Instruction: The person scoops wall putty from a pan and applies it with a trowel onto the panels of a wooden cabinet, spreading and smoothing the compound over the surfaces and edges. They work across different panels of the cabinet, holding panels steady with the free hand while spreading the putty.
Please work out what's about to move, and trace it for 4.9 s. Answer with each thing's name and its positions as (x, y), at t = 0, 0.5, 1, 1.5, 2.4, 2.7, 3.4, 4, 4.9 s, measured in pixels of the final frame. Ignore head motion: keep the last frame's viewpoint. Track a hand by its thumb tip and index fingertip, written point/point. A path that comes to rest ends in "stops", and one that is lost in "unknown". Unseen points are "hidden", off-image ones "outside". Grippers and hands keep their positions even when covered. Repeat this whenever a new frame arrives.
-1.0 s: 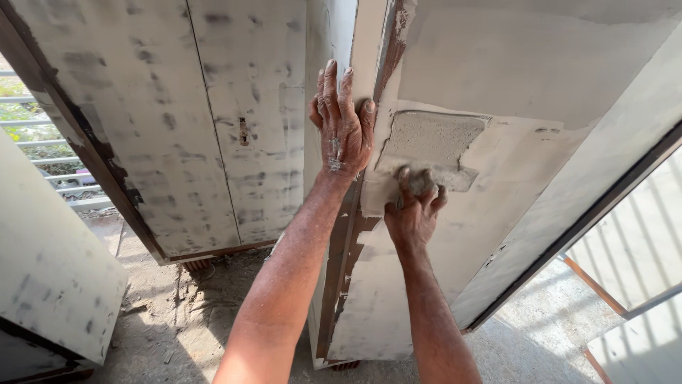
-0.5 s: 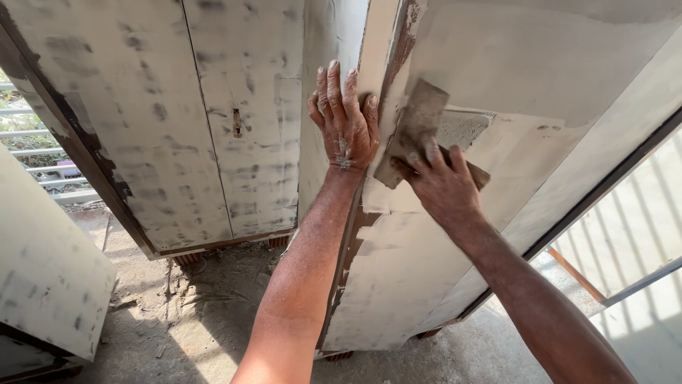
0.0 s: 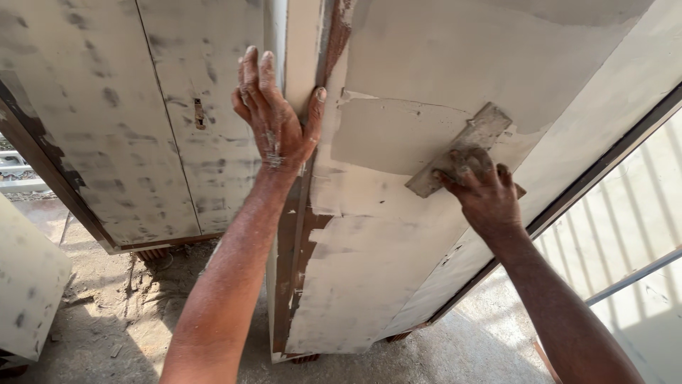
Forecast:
flat metal putty trowel: (459, 149) (506, 149) (527, 219) (402, 189) (480, 147) (537, 153) (377, 202) (366, 216) (424, 202)
left hand: (319, 90)/(265, 56) (301, 94)/(253, 65) (307, 94)/(266, 67) (326, 103)/(292, 63) (323, 101)/(286, 67) (315, 98)/(282, 64) (323, 104)/(291, 74) (333, 110)/(312, 90) (326, 106)/(303, 90)
right hand: (459, 186)/(436, 173) (512, 180)/(482, 174) (512, 243)/(513, 217) (397, 232)/(379, 205) (476, 186)/(469, 177) (531, 193)/(523, 182) (364, 235)/(357, 205) (339, 235)/(342, 207) (430, 232)/(404, 215)

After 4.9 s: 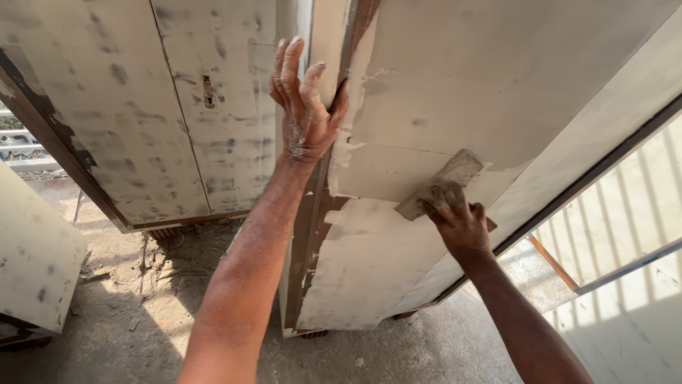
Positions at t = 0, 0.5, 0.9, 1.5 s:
flat metal putty trowel: (439, 185) (492, 182) (549, 221) (390, 179)
left hand: (343, 84)/(322, 66) (323, 83)/(295, 62) (324, 79)/(297, 59) (347, 80)/(328, 45)
right hand: (444, 215)/(418, 197) (492, 207)/(470, 198) (519, 237)/(510, 220) (389, 224)/(378, 207)

